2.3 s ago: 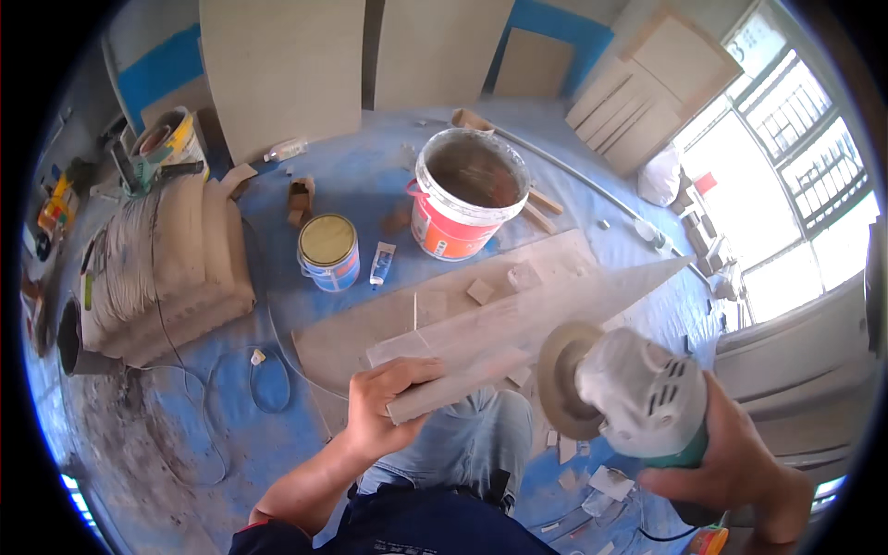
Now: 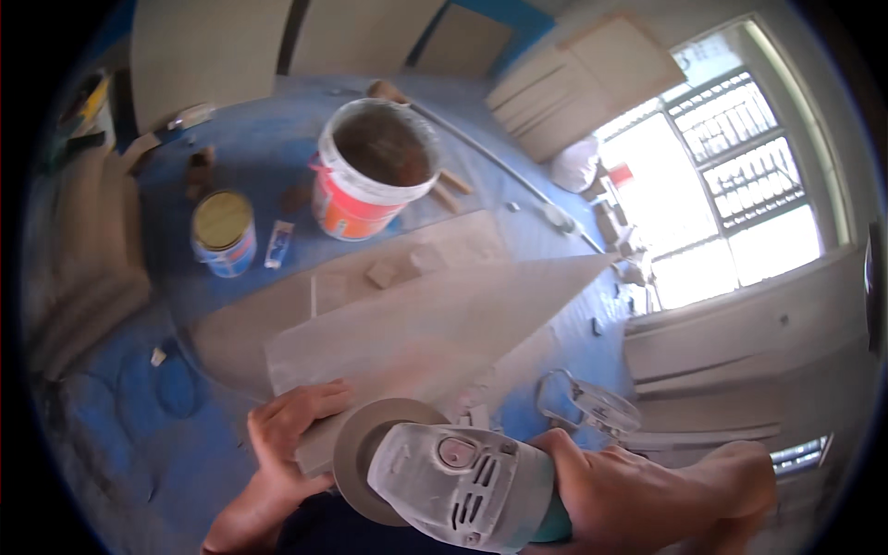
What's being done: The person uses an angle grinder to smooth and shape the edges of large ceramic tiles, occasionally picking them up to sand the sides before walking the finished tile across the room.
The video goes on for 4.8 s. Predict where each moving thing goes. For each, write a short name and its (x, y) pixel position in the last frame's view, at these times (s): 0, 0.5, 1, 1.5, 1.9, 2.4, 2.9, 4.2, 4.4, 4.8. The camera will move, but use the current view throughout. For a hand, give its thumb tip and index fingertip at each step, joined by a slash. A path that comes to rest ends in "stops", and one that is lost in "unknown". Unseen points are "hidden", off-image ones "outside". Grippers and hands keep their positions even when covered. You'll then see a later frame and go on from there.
green angle grinder: (472, 486) (582, 382) (607, 355) (628, 336) (650, 312) (627, 342) (658, 305) (601, 368) (624, 329) (659, 306)
large beige ceramic tile: (423, 340) (424, 339) (425, 338) (449, 322) (445, 319) (448, 321) (448, 317) (437, 325) (436, 328) (448, 323)
left hand: (368, 450)/(344, 401) (352, 471)/(324, 410) (338, 475)/(312, 412) (352, 457)/(329, 401) (349, 473)/(327, 409) (340, 474)/(317, 415) (330, 475)/(310, 409) (346, 487)/(321, 413) (340, 494)/(308, 421) (350, 483)/(323, 413)
right hand: (529, 539)/(542, 460) (597, 444)/(613, 366) (615, 408)/(616, 335) (634, 382)/(632, 314) (647, 340)/(643, 304) (633, 386)/(626, 321) (656, 322)/(651, 299) (621, 416)/(617, 349) (630, 369)/(626, 311) (658, 318)/(651, 297)

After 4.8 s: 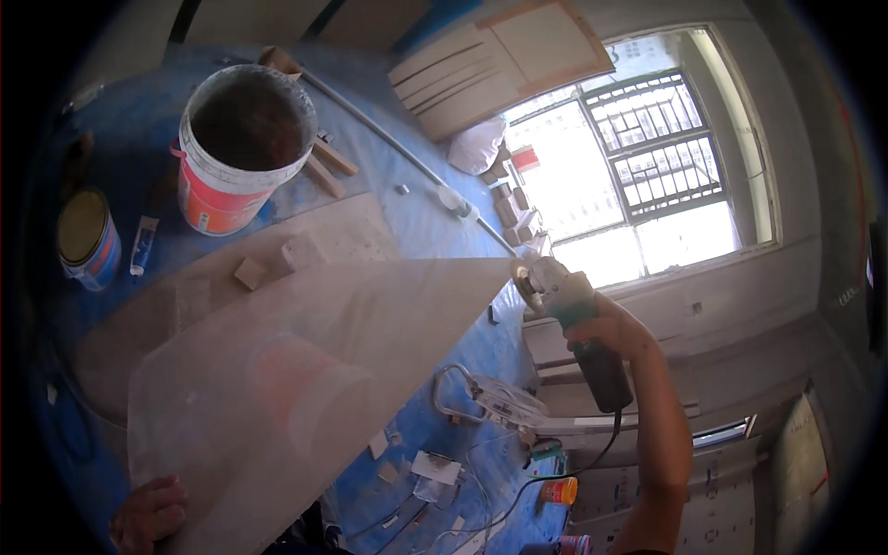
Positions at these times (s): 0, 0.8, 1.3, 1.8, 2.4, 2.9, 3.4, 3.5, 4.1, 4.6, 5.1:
green angle grinder: (574, 319) (537, 376) (468, 525) outside outside (444, 539) outside outside outside (499, 468) (538, 391)
large beige ceramic tile: (291, 377) (274, 403) (241, 442) (213, 450) (205, 455) (208, 457) (210, 457) (206, 458) (213, 451) (247, 445) (277, 427)
left hand: outside/(173, 504) outside/(166, 506) outside/(183, 502) outside/(194, 499) (241, 548)/(196, 511) outside/(200, 505) outside/(201, 506) outside/(198, 511) outside/(205, 514) outside/(196, 516) outside/(187, 518)
right hand: (574, 335)/(565, 308) (554, 430)/(539, 350) outside/(499, 489) outside outside outside/(447, 526) outside outside outside/(461, 525) (529, 538)/(520, 436) (555, 446)/(535, 363)

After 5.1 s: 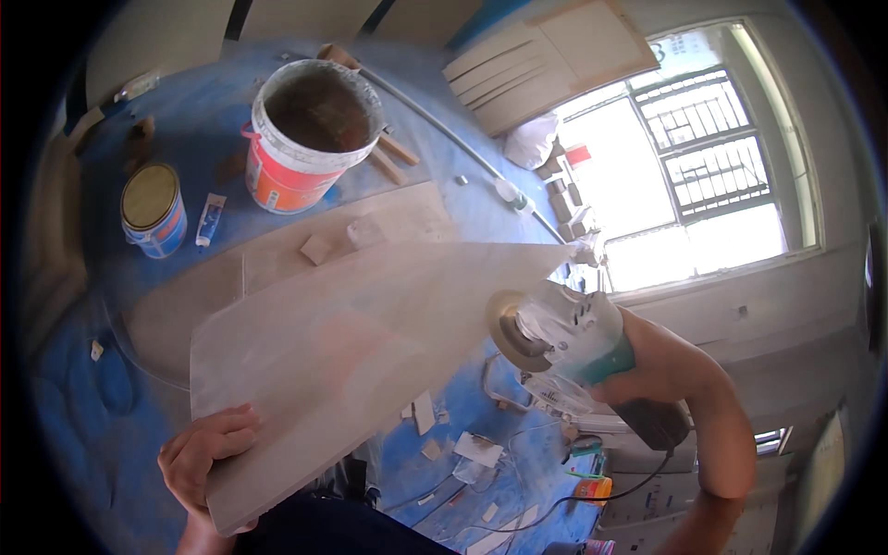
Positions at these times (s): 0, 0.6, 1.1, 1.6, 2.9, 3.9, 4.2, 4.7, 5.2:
green angle grinder: (586, 347) (618, 310) (625, 293) (615, 311) (413, 506) (409, 495) (477, 451) (426, 490) (542, 366)
large beige ceramic tile: (354, 354) (367, 344) (376, 339) (385, 329) (309, 349) (335, 340) (342, 341) (365, 333) (370, 325)
left hand: (278, 517)/(240, 442) (270, 514)/(237, 436) (262, 509)/(230, 441) (262, 473)/(245, 432) (257, 447)/(246, 415) (250, 440)/(239, 411) (255, 442)/(244, 417) (251, 440)/(240, 418) (240, 442)/(220, 413)
right hand: (598, 398)/(584, 324) (618, 329)/(612, 305) (619, 299)/(612, 294) (610, 334)/(603, 301) (450, 554)/(453, 470) outside/(477, 462) (494, 519)/(525, 429) (468, 552)/(489, 461) (540, 422)/(558, 357)

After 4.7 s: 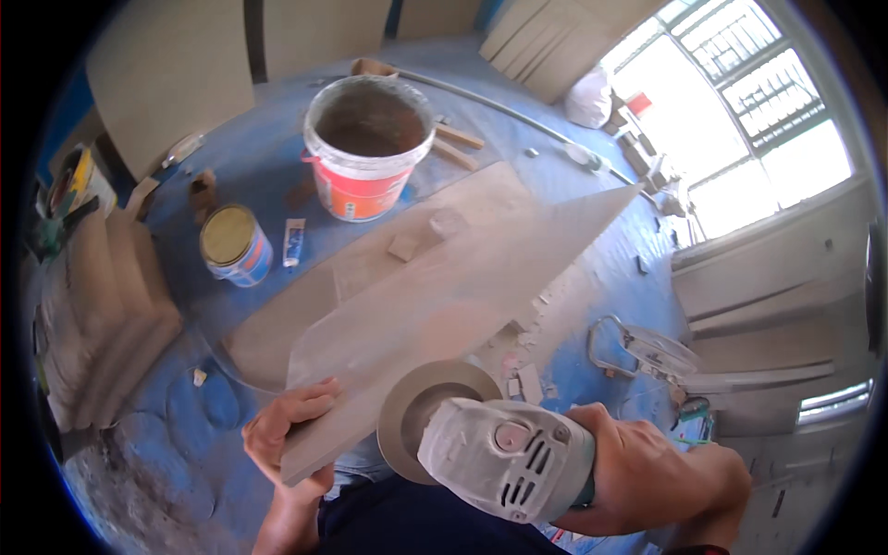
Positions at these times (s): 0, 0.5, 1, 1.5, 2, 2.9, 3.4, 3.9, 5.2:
green angle grinder: (506, 458) (616, 321) (651, 287) (662, 269) (670, 251) (636, 315) (640, 301) (534, 172) (546, 165)
large beige ceramic tile: (437, 312) (443, 305) (453, 292) (459, 286) (459, 285) (466, 271) (512, 235) (582, 229) (609, 240)
left hand: (337, 424)/(327, 407) (328, 428)/(308, 405) (316, 420)/(300, 400) (323, 427)/(306, 402) (325, 423)/(308, 402) (306, 413)/(304, 398) (293, 349)/(264, 307) (354, 363)/(367, 303) (445, 396)/(385, 239)
right hand: (545, 520)/(569, 425) (619, 379)/(633, 310) (644, 322)/(648, 259) (653, 284)/(653, 249) (663, 258)/(661, 242) (631, 358)/(630, 291) (651, 302)/(621, 267) (550, 155)/(513, 132) (572, 183)/(474, 125)

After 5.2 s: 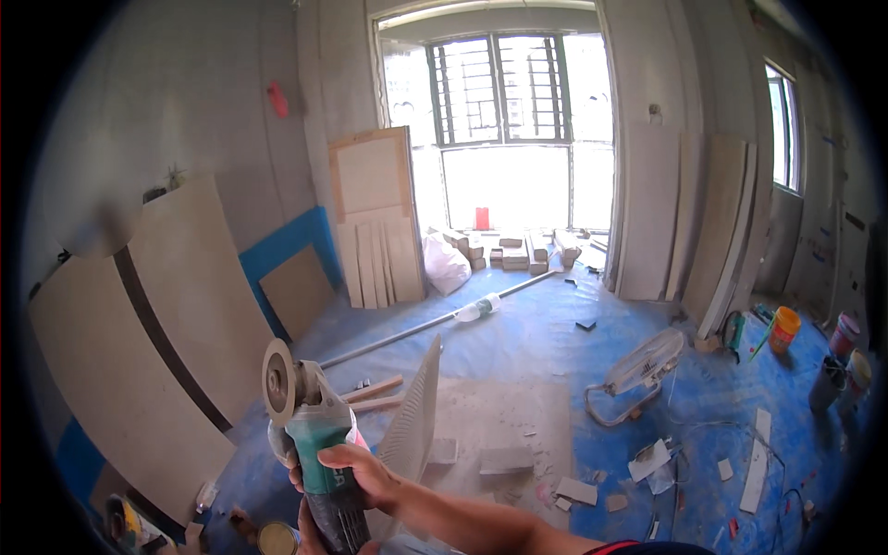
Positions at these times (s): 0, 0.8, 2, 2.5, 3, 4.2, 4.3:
green angle grinder: (319, 444) (362, 429) outside outside outside (652, 509) (652, 509)
large beige ceramic tile: (409, 423) (421, 402) hidden hidden (301, 434) (381, 453) (387, 455)
left hand: (375, 546)/(309, 499) (401, 528)/(341, 472) unknown
right hand: (321, 448)/(293, 448) (341, 465)/(344, 421) outside outside outside (580, 489)/(577, 504) (598, 468)/(594, 487)

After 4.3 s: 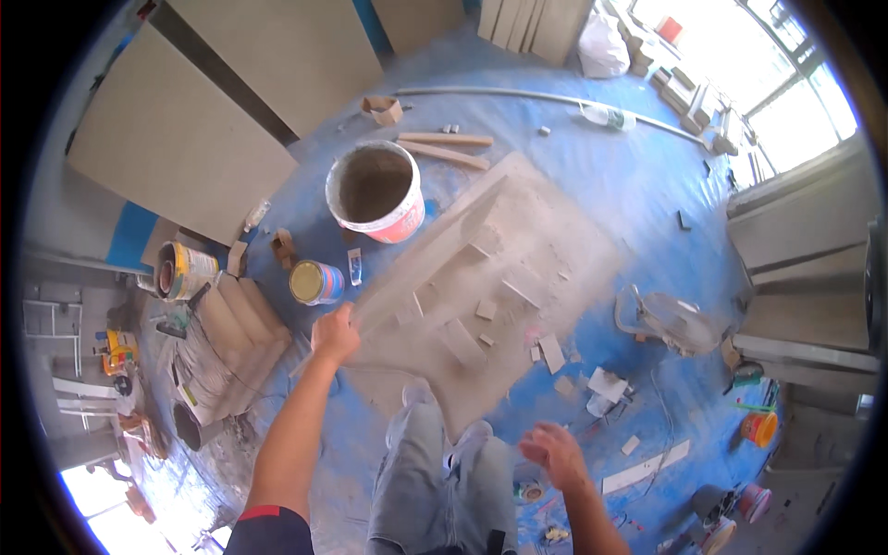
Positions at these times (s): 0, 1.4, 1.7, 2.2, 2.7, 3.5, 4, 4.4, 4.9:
large beige ceramic tile: (423, 271) (409, 263) (401, 258) (413, 215) (405, 242) (450, 289) (460, 333) (458, 347) (485, 412)
left hand: (357, 320)/(350, 309) (354, 334)/(366, 310) (353, 322)/(354, 300) (344, 285)/(342, 275) (335, 279)/(328, 278) (416, 391)/(427, 350) (374, 378)/(354, 381) (356, 378)/(364, 390) (358, 347)/(350, 351)
right hand: (538, 428)/(532, 423) (539, 183)/(522, 183) (525, 173)/(512, 196) (487, 156)/(476, 167) (469, 316)/(470, 327) (512, 243)/(514, 252) (529, 263)/(540, 274) (523, 278)/(541, 291) (567, 457)/(560, 475)

